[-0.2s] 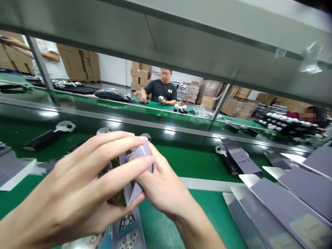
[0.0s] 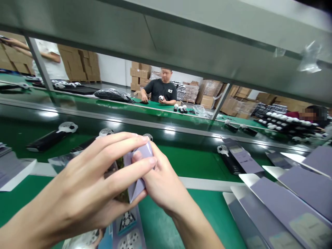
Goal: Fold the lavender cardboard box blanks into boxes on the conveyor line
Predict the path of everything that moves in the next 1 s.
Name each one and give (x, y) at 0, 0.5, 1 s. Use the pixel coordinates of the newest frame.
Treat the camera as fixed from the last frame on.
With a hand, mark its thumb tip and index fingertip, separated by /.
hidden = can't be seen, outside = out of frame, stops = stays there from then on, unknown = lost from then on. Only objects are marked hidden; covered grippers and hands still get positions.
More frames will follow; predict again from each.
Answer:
lavender printed cardboard box: (134, 173) (191, 143) (209, 151)
left hand: (137, 181)/(151, 165) (125, 166)/(136, 158) (129, 165)/(137, 161)
right hand: (128, 151)/(127, 139) (191, 149)/(185, 145) (116, 194)/(129, 191)

